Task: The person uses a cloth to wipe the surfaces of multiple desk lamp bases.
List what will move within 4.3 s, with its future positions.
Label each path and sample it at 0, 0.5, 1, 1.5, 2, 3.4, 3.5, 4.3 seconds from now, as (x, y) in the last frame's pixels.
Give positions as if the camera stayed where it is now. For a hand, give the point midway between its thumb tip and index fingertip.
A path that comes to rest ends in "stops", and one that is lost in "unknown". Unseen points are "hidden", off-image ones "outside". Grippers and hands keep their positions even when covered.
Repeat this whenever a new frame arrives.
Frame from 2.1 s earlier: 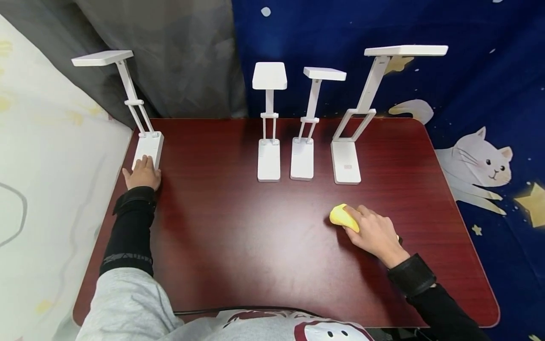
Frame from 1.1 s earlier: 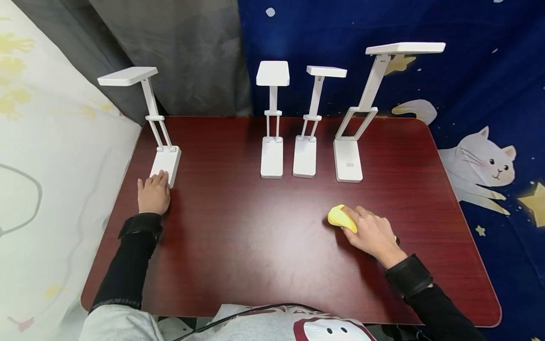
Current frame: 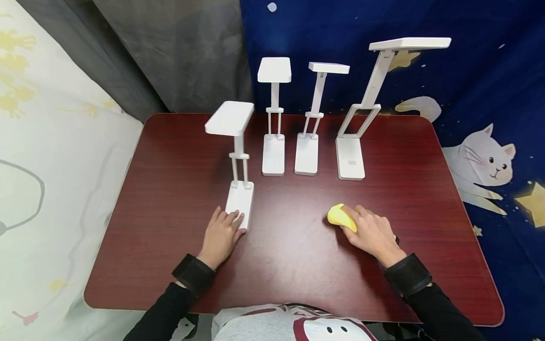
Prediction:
white folding desk lamp: (239, 155) (280, 159) (291, 153) stops
yellow cleaning cloth: (343, 217) (342, 216) (334, 211) (298, 192) (293, 195) (301, 232) (303, 232) (283, 200)
left hand: (248, 222) (288, 226) (300, 219) (284, 200) (286, 202) unknown
right hand: (349, 217) (348, 216) (339, 211) (304, 191) (300, 194) (304, 235) (304, 232) (289, 200)

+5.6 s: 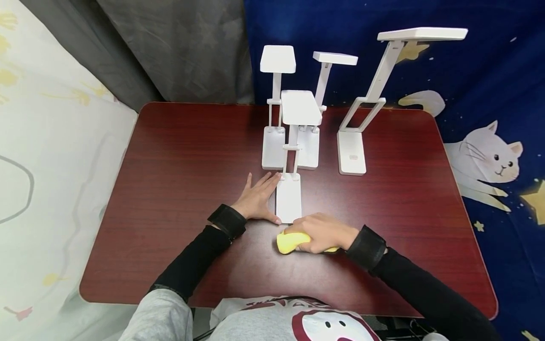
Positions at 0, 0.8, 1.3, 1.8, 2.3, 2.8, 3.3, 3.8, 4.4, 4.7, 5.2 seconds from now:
yellow cleaning cloth: (294, 241) (297, 196) (299, 214) (302, 214) (308, 184) (309, 194) (310, 208) (313, 219) (309, 183) (310, 194) (309, 213)
right hand: (295, 240) (302, 196) (303, 214) (305, 215) (313, 183) (313, 194) (314, 210) (315, 219) (313, 182) (313, 193) (314, 213)

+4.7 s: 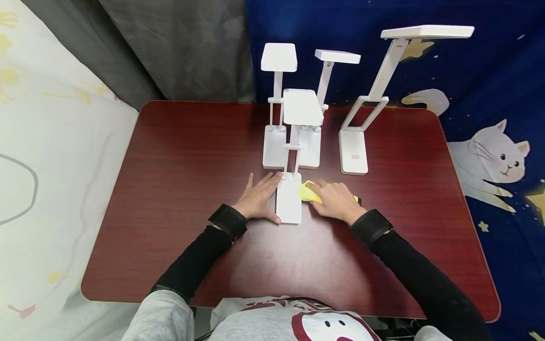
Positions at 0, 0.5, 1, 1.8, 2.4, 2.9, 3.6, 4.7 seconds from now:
white folding desk lamp: (293, 146) hidden hidden (292, 146) hidden hidden hidden (281, 154)
yellow cleaning cloth: (311, 194) (310, 214) (288, 246) (293, 238) (307, 242) (284, 236) (318, 223) (323, 215)
right hand: (314, 193) (315, 213) (293, 244) (298, 236) (311, 240) (290, 235) (324, 223) (331, 214)

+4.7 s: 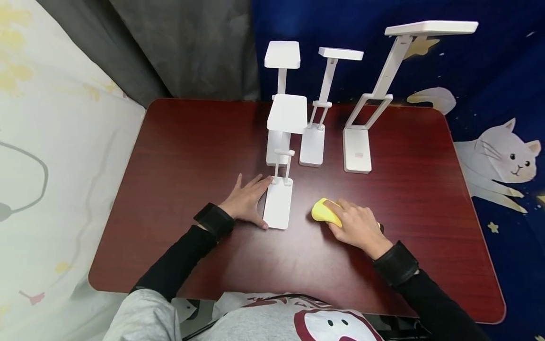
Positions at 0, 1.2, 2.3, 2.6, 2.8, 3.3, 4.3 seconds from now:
white folding desk lamp: (284, 152) (281, 154) (274, 150) (259, 141) (248, 134) (236, 114) (237, 96)
yellow cleaning cloth: (326, 213) (329, 213) (331, 210) (330, 210) (331, 209) (339, 208) (401, 213)
left hand: (274, 202) (270, 200) (265, 196) (254, 188) (246, 180) (235, 161) (237, 145)
right hand: (334, 212) (336, 212) (339, 209) (337, 209) (338, 209) (346, 208) (407, 212)

